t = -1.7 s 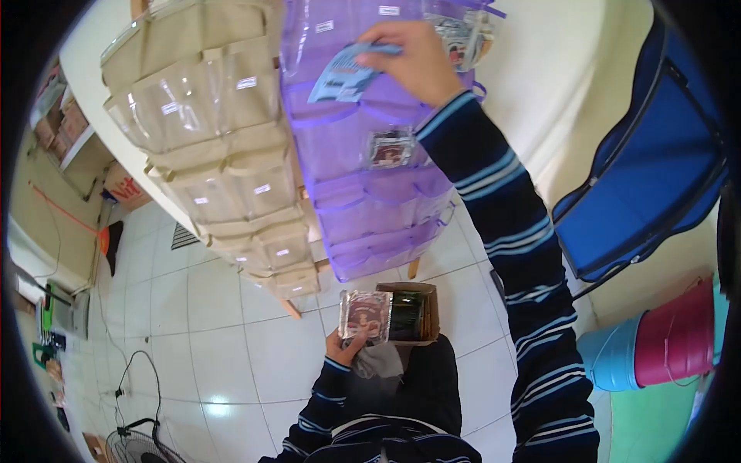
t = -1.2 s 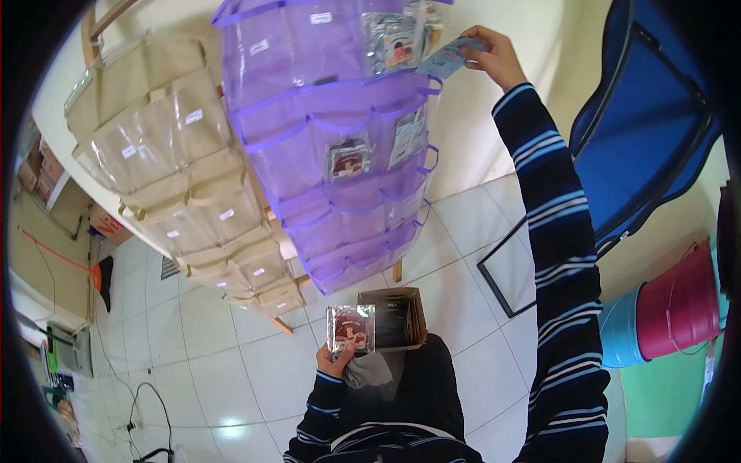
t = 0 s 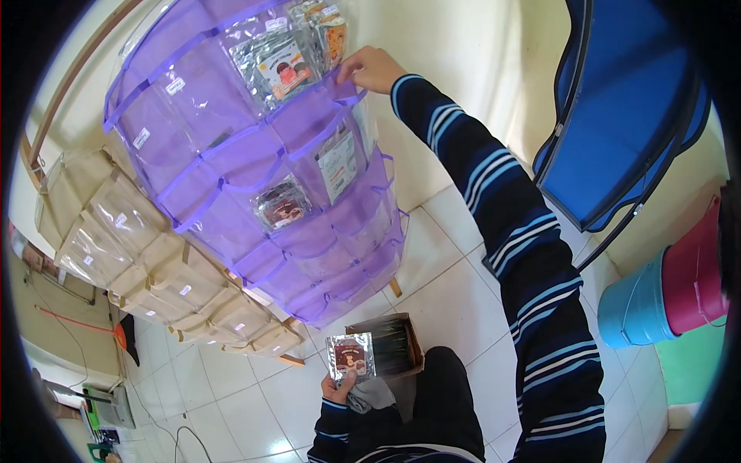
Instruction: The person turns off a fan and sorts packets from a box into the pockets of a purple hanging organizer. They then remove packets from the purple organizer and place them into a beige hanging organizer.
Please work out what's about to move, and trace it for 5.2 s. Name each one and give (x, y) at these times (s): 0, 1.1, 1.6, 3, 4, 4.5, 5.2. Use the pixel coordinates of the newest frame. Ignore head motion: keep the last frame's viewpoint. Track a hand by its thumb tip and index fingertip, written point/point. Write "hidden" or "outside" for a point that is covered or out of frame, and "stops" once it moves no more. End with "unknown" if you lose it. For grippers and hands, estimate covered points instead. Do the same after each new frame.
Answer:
brown and silver foil packets: (351, 358) (230, 149) (256, 152) (286, 195) stops
gray cloth: (370, 395) (350, 418) (341, 412) (373, 389) (387, 348) (389, 329) (417, 353)
left hand: (351, 372)/(352, 363) (325, 392)/(324, 374) (321, 384)/(321, 372) (361, 383)/(356, 362) (398, 420)/(392, 393) (400, 414)/(393, 391) (355, 370)/(339, 349)
right hand: (355, 76)/(345, 75) (222, 172)/(229, 144) (252, 150)/(242, 137) (372, 385)/(365, 376) (391, 351)/(386, 342) (391, 333)/(385, 322) (392, 330)/(393, 328)

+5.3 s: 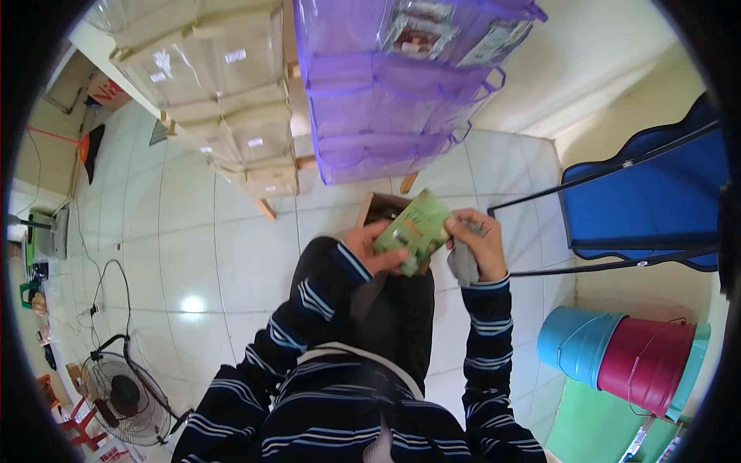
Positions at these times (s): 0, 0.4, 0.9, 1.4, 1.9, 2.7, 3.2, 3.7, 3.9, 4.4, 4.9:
gray cloth: (463, 258) (458, 284) (486, 212) (516, 54) outside (462, 154) (388, 242) (435, 265) (419, 274) (398, 224) (433, 243)
green tea clay mask packet: (415, 233) (396, 241) (395, 164) outside outside (342, 30) stops
small cardboard box: (386, 220) (386, 220) (386, 220) (386, 220) (386, 220) (394, 233) (391, 238) (394, 242) (393, 239) stops
left hand: (401, 245)/(400, 222) (392, 262)/(389, 245) (379, 223)/(380, 176) (368, 225)/(368, 177) (347, 236)/(350, 202) (381, 282)/(379, 248) (369, 306)/(371, 280) (388, 288)/(385, 275) (386, 289)/(386, 276) (384, 286)/(386, 273) (390, 281)/(388, 256)
right hand: (450, 224)/(448, 221) (437, 248)/(443, 240) (466, 158)/(456, 160) outside outside (450, 116)/(453, 108) (394, 243)/(392, 233) (429, 253)/(428, 246) (414, 263)/(417, 254) (399, 227)/(400, 215) (423, 213)/(431, 210)

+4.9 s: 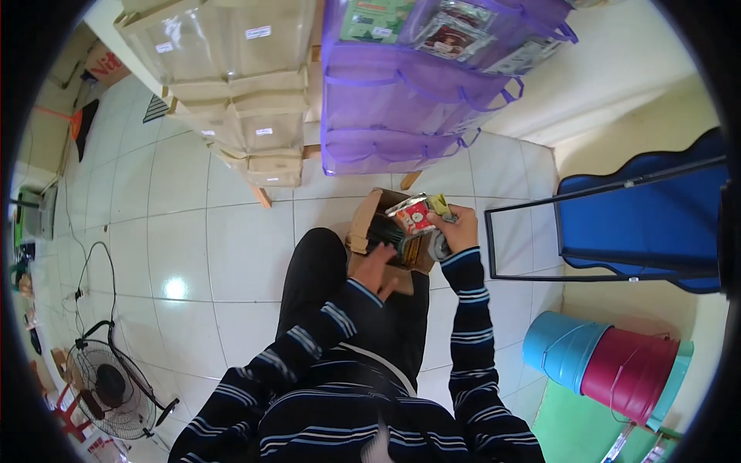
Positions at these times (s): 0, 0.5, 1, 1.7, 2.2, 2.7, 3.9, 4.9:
gray cloth: (439, 245) (422, 285) (431, 273) (487, 250) (510, 207) hidden (401, 228) (447, 269)
gold beauty mask packet: (439, 205) (411, 213) (407, 228) (381, 184) (370, 186) (337, 180) (366, 216) (322, 215)
red and silver foil packet: (413, 215) (399, 243) (404, 260) (432, 213) (468, 186) hidden hidden hidden
left hand: (392, 281)/(392, 256) (405, 249)/(407, 239) (412, 266)/(410, 245) (429, 246)/(415, 204) (416, 234)/(406, 191) (369, 207)/(367, 175) (327, 211)/(383, 200) (331, 222)/(336, 208)
right hand: (431, 215)/(438, 212) (414, 267)/(435, 229) (432, 260)/(444, 245) (494, 223)/(488, 206) (538, 161)/(537, 136) unknown

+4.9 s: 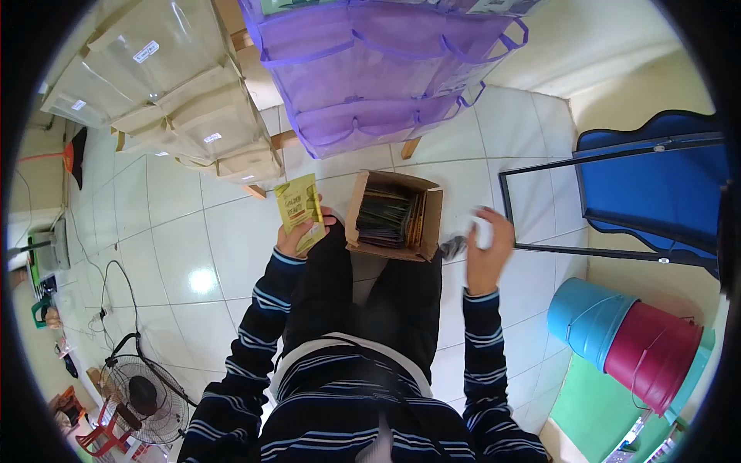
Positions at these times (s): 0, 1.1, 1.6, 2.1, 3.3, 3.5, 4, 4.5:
gold beauty mask packet: (300, 212) (342, 211) (318, 203) (330, 200) (287, 216) (295, 218) (312, 221) (331, 229)
red and silver foil packet: hidden hidden hidden hidden hidden hidden (414, 190) (659, 74)
left hand: (309, 220)/(317, 200) (388, 251)/(368, 203) (351, 251)/(329, 195) (352, 240)/(334, 187) (312, 233)/(302, 195) (320, 237)/(311, 198) (323, 239)/(333, 203) (348, 311)/(342, 206)
right hand: (472, 230)/(477, 216) (443, 217)/(443, 211) unknown

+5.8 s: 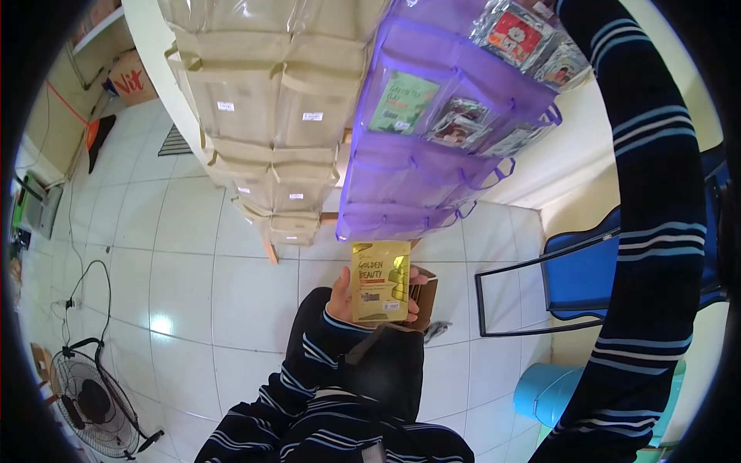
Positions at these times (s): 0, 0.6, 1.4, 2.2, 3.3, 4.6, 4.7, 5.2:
gold beauty mask packet: (380, 280) (398, 300) (375, 183) stops
bunch of orange mask packets: hidden hidden hidden (411, 303) (414, 297) (334, 286) (330, 288) (325, 290)
small cardboard box: (419, 300) (419, 300) (419, 300) (391, 297) (385, 305) (339, 311) (336, 314) (331, 313)
left hand: (336, 258)/(408, 262) (369, 276)/(420, 283) (373, 298)/(376, 281) (365, 329)/(348, 284) (361, 338)/(340, 295) (323, 333)/(306, 330) (319, 331)/(302, 330) (316, 332)/(305, 332)
right hand: outside (423, 286)/(425, 276) (427, 175)/(425, 168) (415, 298)/(418, 289) (409, 306)/(415, 310) (354, 296)/(352, 290) (347, 294)/(346, 291) (341, 289)/(344, 285)

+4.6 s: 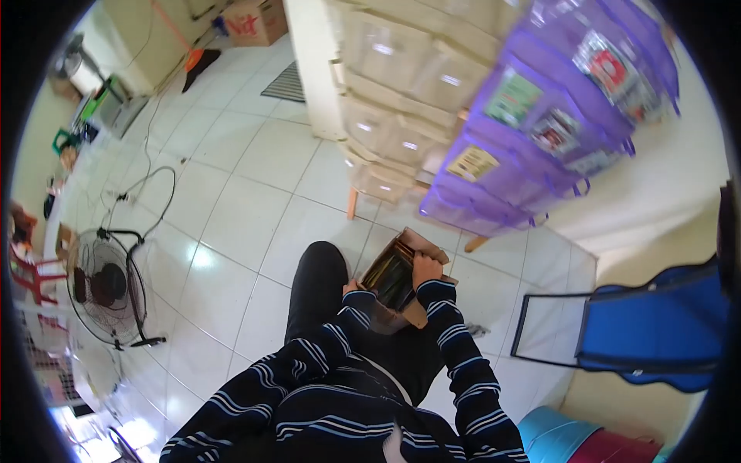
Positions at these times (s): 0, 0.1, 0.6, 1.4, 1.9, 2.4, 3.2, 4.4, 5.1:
bunch of orange mask packets: (405, 249) (400, 250) (401, 244) (356, 225) (333, 226) (346, 227) (394, 250) (439, 337) (387, 183)
single orange mask packet: hidden hidden hidden hidden (354, 309) (370, 301) (415, 277) (439, 337) (387, 183)
small cardboard box: (401, 275) (397, 276) (394, 273) (373, 260) stops
left hand: (377, 291)/(361, 284) (374, 288)/(357, 283) (372, 287)/(359, 285) (323, 232)/(341, 227) (295, 235)/(313, 231) (314, 239)/(328, 235) (378, 286)/(400, 262) (400, 306)/(402, 288) (238, 246)/(207, 241)
right hand: (420, 264)/(420, 258) (414, 261)/(414, 257) (417, 246)/(421, 244) (366, 319)/(369, 307) (359, 326)/(369, 308) (352, 314)/(359, 300) (448, 256)/(463, 245) (447, 336)/(449, 325) (388, 176)/(397, 171)

